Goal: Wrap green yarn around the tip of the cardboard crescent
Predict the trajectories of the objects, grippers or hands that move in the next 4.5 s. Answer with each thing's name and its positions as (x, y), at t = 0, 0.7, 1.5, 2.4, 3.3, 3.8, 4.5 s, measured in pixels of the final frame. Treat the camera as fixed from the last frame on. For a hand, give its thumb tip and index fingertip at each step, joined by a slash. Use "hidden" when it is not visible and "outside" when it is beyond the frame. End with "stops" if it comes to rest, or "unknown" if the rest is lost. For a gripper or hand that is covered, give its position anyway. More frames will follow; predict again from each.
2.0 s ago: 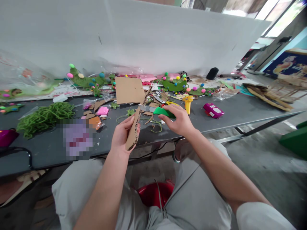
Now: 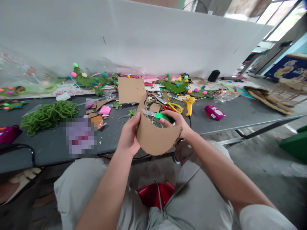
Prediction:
cardboard crescent: (153, 139) (155, 130) (155, 128) (156, 134) (153, 133) (156, 138) (155, 139)
green utility knife: (161, 117) hidden hidden (156, 116) (156, 115) (165, 106) (163, 113)
left hand: (141, 114)/(147, 113) (137, 113)/(137, 115) (136, 114)/(138, 114) (139, 113)/(140, 114) (137, 114)/(142, 114) (138, 113)/(140, 114) (154, 121)/(150, 122)
right hand: (160, 121)/(159, 119) (157, 130)/(151, 124) (156, 126)/(150, 122) (158, 126)/(154, 122) (159, 122)/(156, 120) (165, 110)/(166, 113) (159, 126)/(160, 126)

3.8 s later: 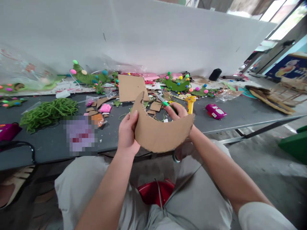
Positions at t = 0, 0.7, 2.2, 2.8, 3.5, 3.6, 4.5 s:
cardboard crescent: (157, 136) (156, 138) (157, 142) (156, 141) (156, 137) (151, 136) (128, 134)
left hand: (140, 111)/(141, 112) (155, 119)/(152, 120) (156, 120)/(153, 119) (153, 119)/(151, 119) (152, 117)/(149, 117) (146, 115)/(142, 115) (119, 120)/(117, 119)
right hand: (166, 108)/(167, 111) (160, 124)/(161, 124) (162, 118)/(166, 123) (165, 118)/(161, 117) (164, 114)/(167, 118) (167, 113)/(170, 117) (140, 129)/(138, 129)

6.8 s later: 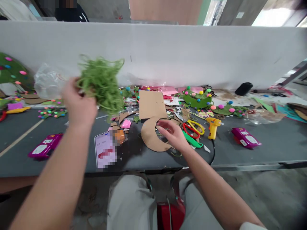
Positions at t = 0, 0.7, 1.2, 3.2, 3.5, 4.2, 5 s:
bundle of green yarn: (101, 83) (153, 122) (141, 119) hidden (131, 118) (145, 121) (136, 120)
left hand: (99, 89)/(92, 82) (154, 121)/(150, 117) (143, 122)/(141, 120) unknown
right hand: (160, 128)/(159, 122) (180, 125)/(179, 126) (195, 124)/(197, 124) (214, 121)/(215, 133) (177, 141)/(185, 141) (170, 156)/(181, 161) (232, 129)/(233, 137)

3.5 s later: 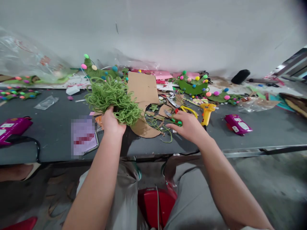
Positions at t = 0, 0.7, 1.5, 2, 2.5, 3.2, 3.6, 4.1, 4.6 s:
bundle of green yarn: (114, 100) (128, 100) (121, 103) (129, 101) (138, 102) (137, 101) (135, 100) (135, 98) (124, 95)
left hand: (115, 102)/(116, 101) (139, 108)/(126, 99) (113, 104)/(108, 103) (126, 103)/(123, 102) (138, 103)/(134, 102) (130, 104)/(128, 102) (126, 103)/(125, 99) (125, 103)/(123, 95) (116, 102)/(112, 90)
right hand: (167, 125)/(176, 125) (156, 139)/(168, 145) (229, 107)/(229, 117) (184, 106)/(186, 117) (149, 115)/(158, 120) (191, 98)/(192, 105) (166, 129)/(180, 128) (197, 98)/(190, 114) (172, 117)/(178, 124)

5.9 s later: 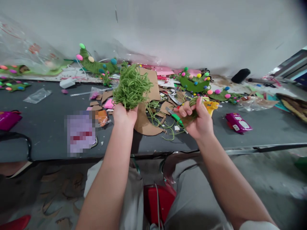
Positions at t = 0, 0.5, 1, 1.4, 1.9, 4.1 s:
bundle of green yarn: hidden (138, 91) (113, 87) (134, 97) (123, 84) hidden
right hand: (199, 97)/(193, 111) (162, 119)/(170, 123) (197, 104)/(202, 112) (174, 116)/(179, 118) (188, 109)/(187, 108) (213, 96)/(215, 101)

